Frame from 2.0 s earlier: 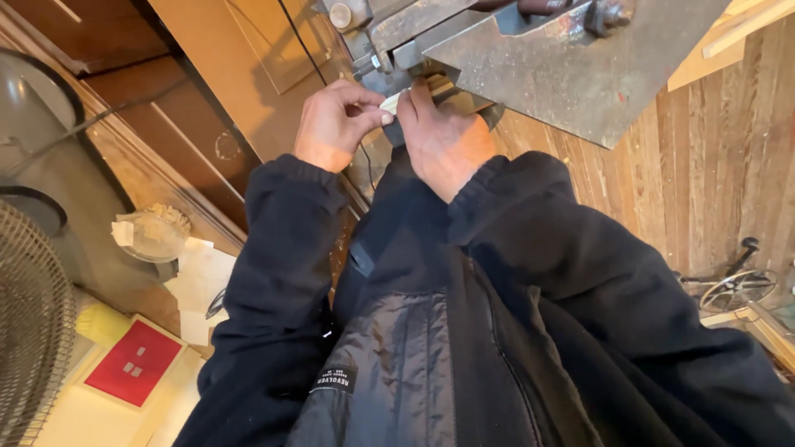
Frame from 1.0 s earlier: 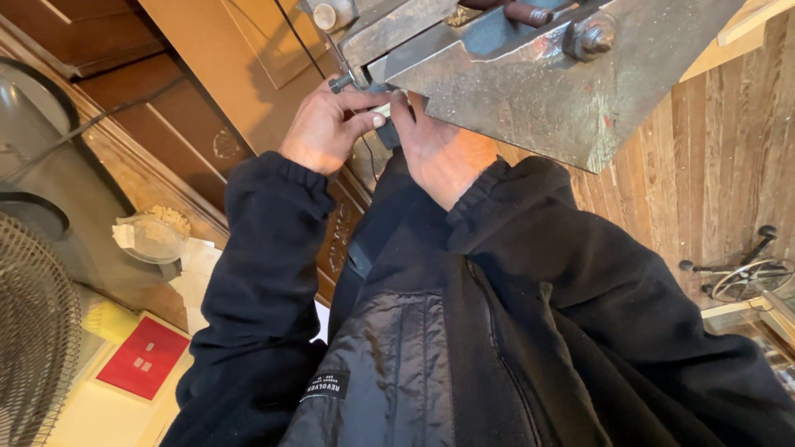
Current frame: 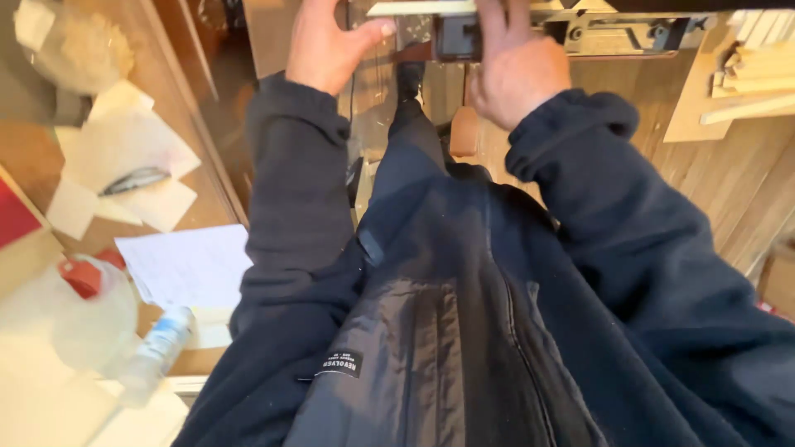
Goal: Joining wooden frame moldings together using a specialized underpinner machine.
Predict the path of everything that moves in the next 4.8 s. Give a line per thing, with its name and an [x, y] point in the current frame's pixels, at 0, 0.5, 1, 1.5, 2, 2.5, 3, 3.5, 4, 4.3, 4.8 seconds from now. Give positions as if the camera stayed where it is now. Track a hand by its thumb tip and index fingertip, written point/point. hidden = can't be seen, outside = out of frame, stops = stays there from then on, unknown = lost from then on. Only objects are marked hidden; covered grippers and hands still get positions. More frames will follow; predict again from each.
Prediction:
pale wooden molding strip with mitered end: [460, 7] outside outside outside outside outside outside outside outside outside [506, 1]
pale wooden molding strip: [460, 4] outside outside outside outside outside outside outside outside outside outside
left hand: [388, 38]/outside [409, 151]/[389, 105] [410, 88]/[398, 58] [434, 0]/outside outside outside [405, 103]/[401, 88] [423, 122]/[418, 106] outside outside [465, 3]/outside
right hand: [478, 77]/outside [493, 26]/outside [502, 59]/outside [487, 78]/outside [506, 46]/outside [508, 66]/outside [513, 55]/outside [525, 32]/outside [512, 61]/outside [515, 46]/outside [517, 46]/outside

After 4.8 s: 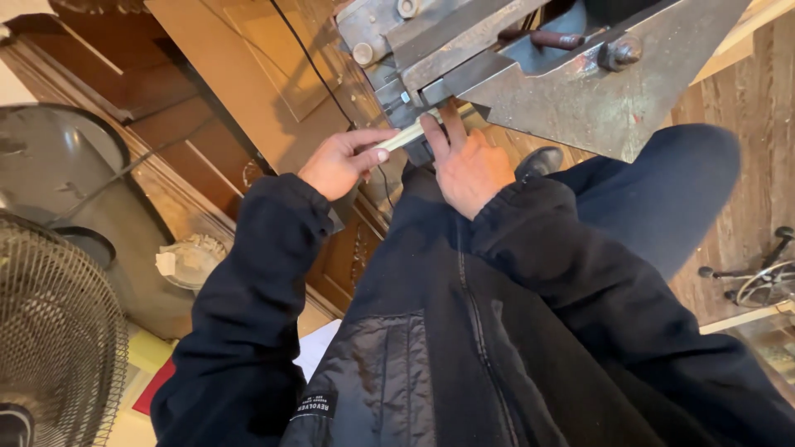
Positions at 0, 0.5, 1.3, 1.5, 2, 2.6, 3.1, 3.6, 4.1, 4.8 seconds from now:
pale wooden molding strip with mitered end: [416, 132] [419, 127] [423, 127] [419, 126] [416, 126] [413, 129] [419, 129] [320, 199] [385, 243] [632, 164]
pale wooden molding strip: [415, 128] [420, 125] [424, 127] [420, 126] [418, 126] [415, 129] [419, 130] [427, 197] [435, 268] [727, 98]
left hand: [384, 153]/[395, 135] [380, 152]/[392, 132] [378, 154]/[386, 139] [377, 153]/[384, 138] [376, 153]/[384, 137] [375, 150]/[383, 136] [369, 151]/[376, 136] [325, 248]/[344, 231] [408, 286]/[416, 261] [608, 220]/[612, 203]
right hand: [443, 160]/[430, 112] [448, 158]/[432, 111] [450, 159]/[434, 109] [451, 158]/[434, 108] [451, 157]/[433, 107] [451, 156]/[433, 105] [448, 144]/[431, 103] [452, 149]/[451, 140] [447, 229]/[442, 222] [671, 110]/[659, 108]

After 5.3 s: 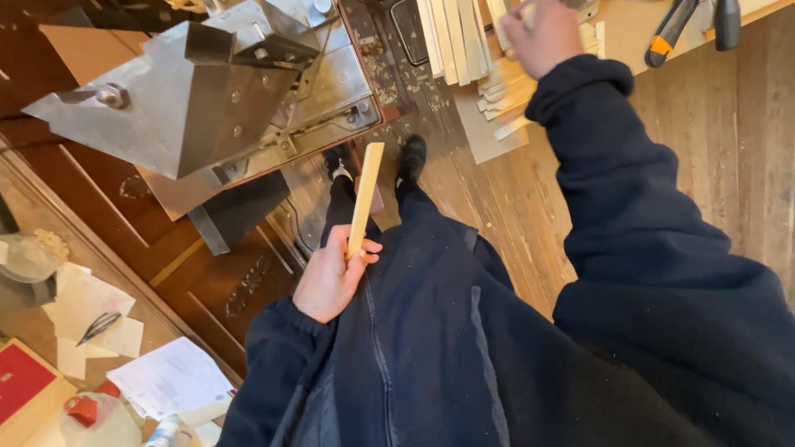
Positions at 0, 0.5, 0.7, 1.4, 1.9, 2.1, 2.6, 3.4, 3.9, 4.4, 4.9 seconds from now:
pale wooden molding strip with mitered end: [365, 199] [368, 199] [368, 199] [414, 237] [418, 263] [382, 256] [322, 252] [344, 219] [351, 206] [354, 202] [349, 197]
pale wooden molding strip: [519, 25] outside stops
pale wooden molding strip: [514, 127] [544, 115] [548, 114] [449, 222] [477, 240] [417, 265] [367, 273] [373, 234] [379, 225] stops
left hand: [358, 252]/[360, 233] [362, 246]/[362, 232] [367, 241]/[365, 234] [388, 237]/[391, 222] [376, 268]/[373, 261] [367, 265]/[364, 256] [302, 246]/[288, 228] [321, 203]/[317, 190] [331, 191]/[327, 182] [334, 186]/[332, 176] [328, 183]/[326, 173]
right hand: [504, 20]/[514, 21] [531, 116]/[538, 132] [533, 117]/[536, 133] [451, 236]/[446, 238] [456, 253]/[457, 211] [403, 272]/[410, 249] [345, 273]/[357, 265] [352, 236]/[365, 240] [361, 245]/[378, 224] [365, 238]/[382, 220] [370, 239]/[385, 216]

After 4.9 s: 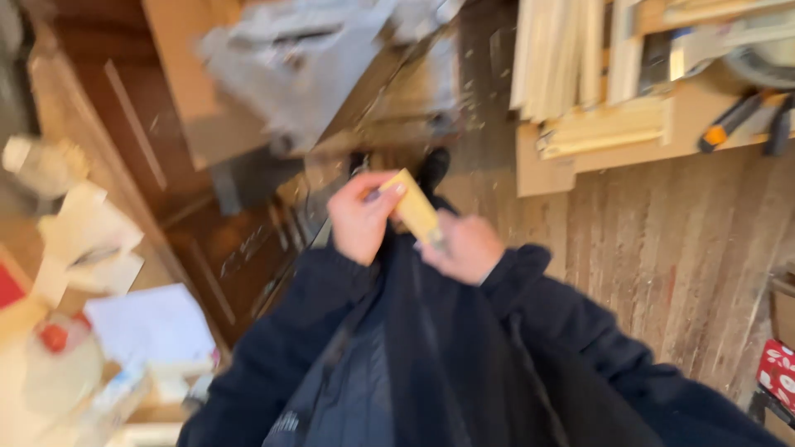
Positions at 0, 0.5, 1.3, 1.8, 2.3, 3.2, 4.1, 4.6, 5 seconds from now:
pale wooden molding strip with mitered end: [412, 206] [401, 200] [396, 193] [396, 194] [394, 196] [380, 196] [396, 218] [407, 190] [424, 192]
pale wooden molding strip: [437, 237] [431, 230] [430, 224] [429, 224] [428, 225] [421, 225] [398, 264] [320, 302] [331, 362]
left hand: [400, 189]/[398, 177] [383, 184]/[382, 172] [376, 178]/[377, 163] [376, 178]/[374, 162] [375, 180]/[372, 163] [349, 173]/[361, 170] [391, 226]/[386, 211] [414, 210]/[411, 199] [435, 208]/[425, 194]
right hand: [422, 252]/[439, 233] [413, 242]/[439, 229] [414, 238]/[444, 223] [413, 237]/[443, 219] [413, 238]/[443, 221] [413, 236]/[439, 220] [374, 278]/[391, 249] [322, 301]/[325, 292] [324, 346]/[307, 299]

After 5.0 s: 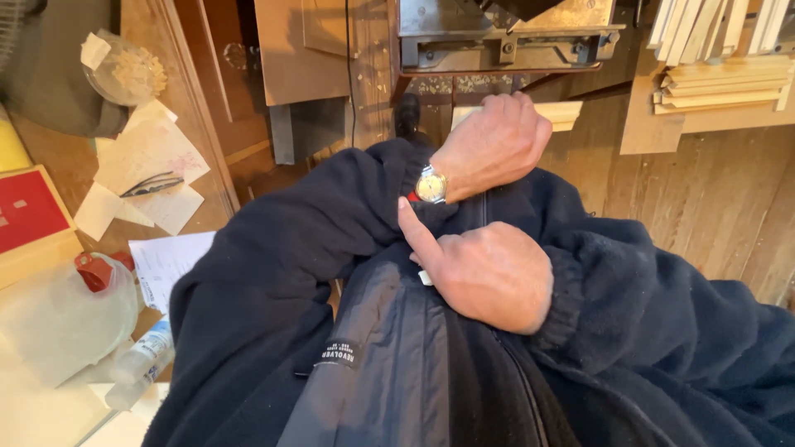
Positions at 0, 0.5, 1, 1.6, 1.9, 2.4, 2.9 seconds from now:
pale wooden molding strip with mitered end: [519, 118] [521, 137] [487, 142] [450, 101] [446, 78] [442, 67] [444, 66]
pale wooden molding strip: [426, 277] [458, 215] [526, 128] [447, 94] [444, 71] [442, 62] [444, 61]
left hand: [527, 137]/[520, 120] [514, 155]/[512, 142] [469, 157]/[473, 136] [429, 125]/[427, 96] [407, 97]/[406, 71] [409, 72]/[416, 56] [407, 68]/[420, 53]
right hand: [417, 260]/[405, 204] [448, 240]/[438, 183] [542, 143]/[534, 111] [474, 119]/[462, 78] [435, 112]/[443, 59] [417, 122]/[437, 54] [410, 116]/[434, 50]

